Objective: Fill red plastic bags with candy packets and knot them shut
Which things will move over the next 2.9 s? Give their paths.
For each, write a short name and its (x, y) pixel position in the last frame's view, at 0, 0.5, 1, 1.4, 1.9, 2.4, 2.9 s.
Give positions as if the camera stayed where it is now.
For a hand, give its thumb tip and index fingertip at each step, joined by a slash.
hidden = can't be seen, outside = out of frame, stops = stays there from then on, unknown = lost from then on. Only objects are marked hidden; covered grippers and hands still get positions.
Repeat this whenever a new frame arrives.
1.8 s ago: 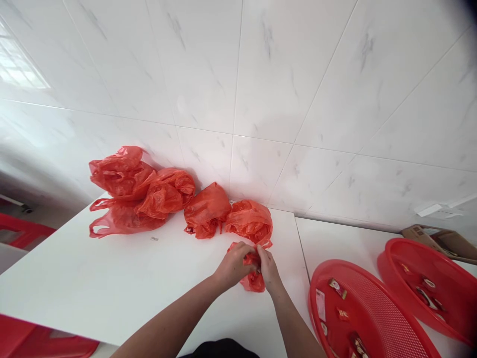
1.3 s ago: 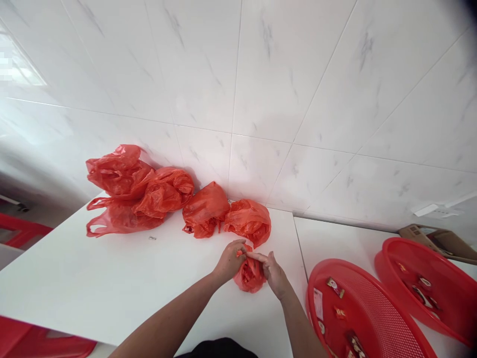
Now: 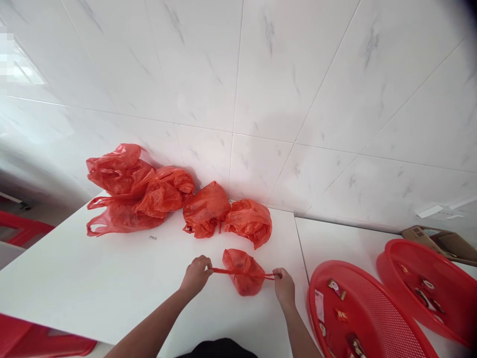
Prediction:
red plastic bag: (244, 272) (239, 272) (175, 264) (145, 263) stops
red plastic bag: hidden hidden hidden hidden hidden (257, 246) (268, 269)
left hand: (209, 268)/(212, 270) (232, 289)/(243, 267) (159, 269)/(170, 255) (205, 249)/(209, 237) (241, 235)/(250, 219) (243, 236)/(251, 222) (249, 246)/(253, 232)
right hand: (276, 273)/(274, 271) (257, 279)/(253, 282) (263, 292)/(264, 299) (260, 289)/(262, 297) (251, 228)/(253, 229) (264, 258)/(262, 256) (284, 291)/(283, 293)

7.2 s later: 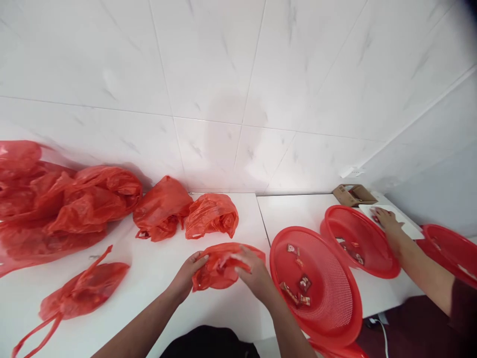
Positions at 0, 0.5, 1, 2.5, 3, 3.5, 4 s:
red plastic bag: (224, 266) (227, 272) (224, 280) (224, 268) (223, 266) (220, 269) (222, 261)
white and red candy packet: (293, 250) (293, 250) (293, 250) hidden (277, 256) hidden hidden
left hand: (211, 255)/(212, 259) (212, 260)/(213, 256) (206, 285)/(195, 262) (195, 270)/(199, 272) (189, 269)/(198, 264) (182, 279)/(195, 272) (180, 262)/(191, 255)

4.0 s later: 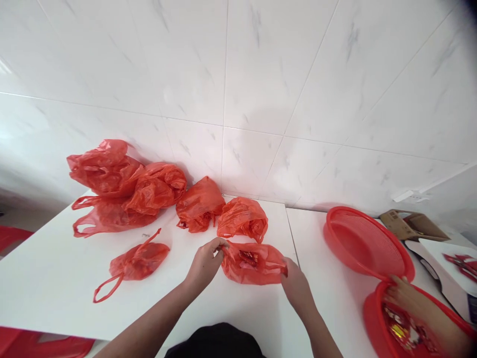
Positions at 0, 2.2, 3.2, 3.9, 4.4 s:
red plastic bag: (253, 264) (244, 258) (241, 264) (240, 259) (216, 258)
left hand: (220, 254)/(229, 249) (240, 248)/(248, 243) (236, 250)/(238, 249) (222, 272)/(226, 246) unknown
right hand: (285, 273)/(277, 262) (250, 229)/(243, 236) (248, 251)/(242, 243) (256, 258)/(256, 255) (242, 250)/(241, 245)

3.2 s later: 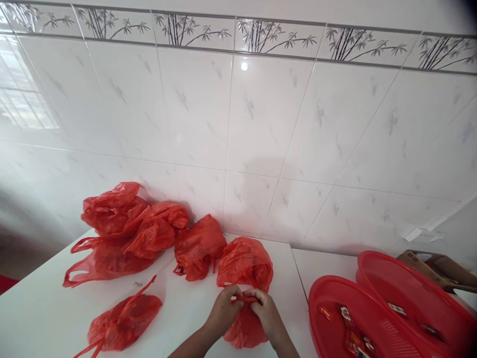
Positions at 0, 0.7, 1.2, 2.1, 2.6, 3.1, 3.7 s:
red plastic bag: (245, 324) (244, 317) (216, 315) (162, 311) stops
red plastic bag: hidden hidden hidden hidden (258, 312) (250, 321) outside
left hand: (239, 304)/(241, 302) (222, 337)/(228, 298) unknown
right hand: (252, 306)/(246, 295) (262, 317)/(263, 312) (246, 304)/(245, 297) (257, 298)/(255, 291) (273, 296)/(267, 296) (272, 335)/(268, 336) outside/(275, 327)

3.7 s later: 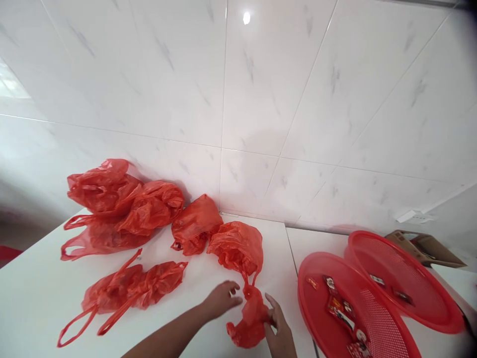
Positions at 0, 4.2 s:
red plastic bag: (249, 320) (247, 308)
left hand: (242, 299)/(241, 290) (224, 296)/(227, 296)
right hand: (266, 321)/(265, 296) (318, 302)/(314, 289)

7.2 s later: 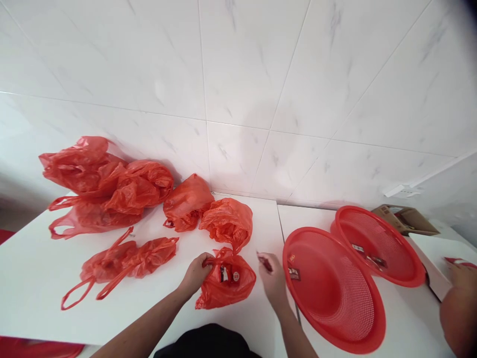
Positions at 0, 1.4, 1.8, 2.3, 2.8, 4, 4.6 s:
red plastic bag: (227, 280) (222, 283) (216, 284) (215, 286) (222, 278) (224, 289) (223, 292)
dark red candy packet: (294, 273) (296, 260) (226, 275) hidden hidden hidden hidden
left hand: (211, 266)/(215, 263) (202, 273)/(207, 265) (200, 273)/(206, 263) (193, 279)/(203, 265) (181, 256)/(188, 251) (207, 265)/(213, 264) (199, 266)/(209, 270)
right hand: (261, 263)/(258, 257) (286, 257)/(289, 259) (229, 278)/(228, 268) (235, 265)/(233, 263) (260, 274)/(256, 267) (245, 276)/(241, 271) (252, 274)/(242, 270)

